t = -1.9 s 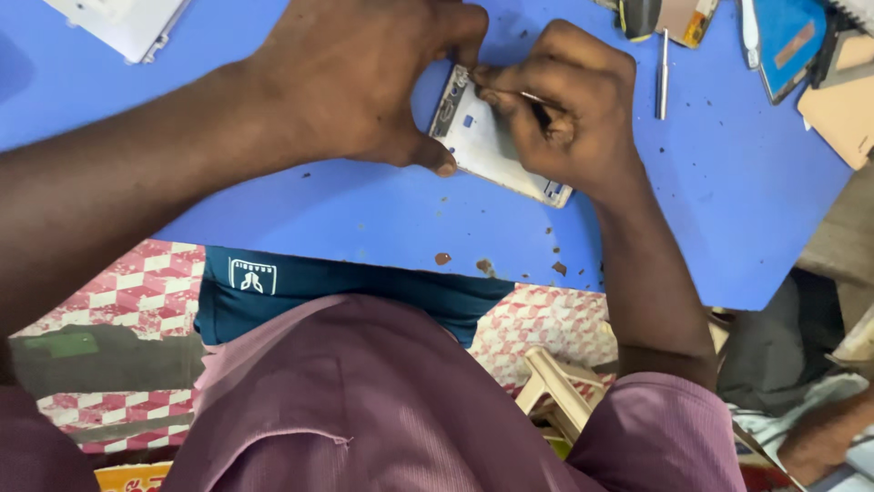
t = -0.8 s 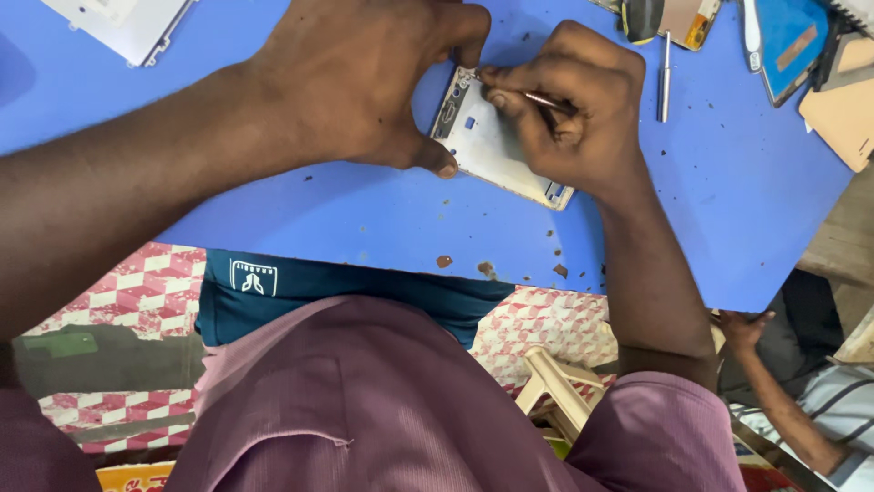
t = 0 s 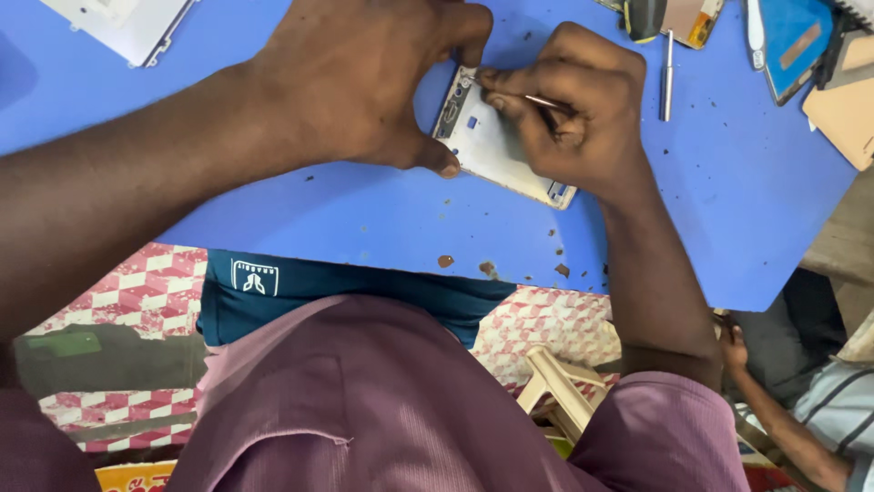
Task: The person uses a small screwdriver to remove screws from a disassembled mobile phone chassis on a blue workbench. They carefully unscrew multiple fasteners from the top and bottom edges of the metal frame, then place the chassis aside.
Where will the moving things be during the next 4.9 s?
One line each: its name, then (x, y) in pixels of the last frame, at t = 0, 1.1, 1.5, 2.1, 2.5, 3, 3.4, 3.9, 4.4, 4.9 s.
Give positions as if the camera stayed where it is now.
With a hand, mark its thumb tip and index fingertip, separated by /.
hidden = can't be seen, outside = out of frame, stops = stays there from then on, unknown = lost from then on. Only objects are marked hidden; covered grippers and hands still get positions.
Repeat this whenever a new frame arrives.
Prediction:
small copper-colored screwdriver: (539, 100) (534, 107) (537, 103) (536, 101) (514, 120) (472, 138) (472, 138) (504, 136) (471, 143) (474, 141)
right hand: (505, 94)/(503, 86) (497, 105)/(488, 93) (490, 99)/(486, 85) (487, 98)/(489, 82) (462, 104)/(475, 73) (466, 97)/(476, 85) (476, 93)/(483, 82) (472, 106)/(479, 82) (462, 115)/(473, 87) (469, 97)/(481, 73)

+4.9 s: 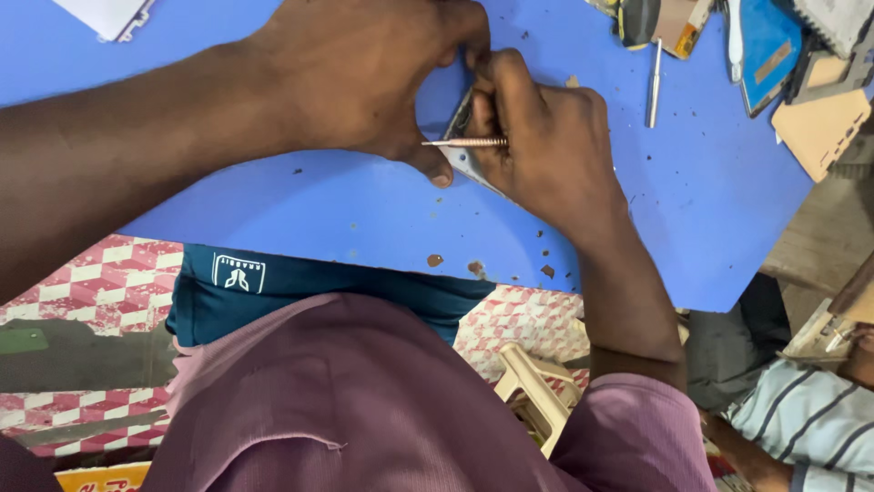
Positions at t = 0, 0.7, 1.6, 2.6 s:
silver metal phone chassis: (511, 145) (511, 148) (574, 78) (550, 81)
small copper-colored screwdriver: (474, 142) (492, 145) (764, 53) (687, 86)
left hand: (429, 179)/(460, 62) (436, 178)/(458, 59) (500, 89)/(506, 23) (499, 94)/(528, 0)
right hand: (470, 97)/(485, 73) (473, 126)/(490, 99) (686, 6)/(700, 42) (617, 43)/(648, 24)

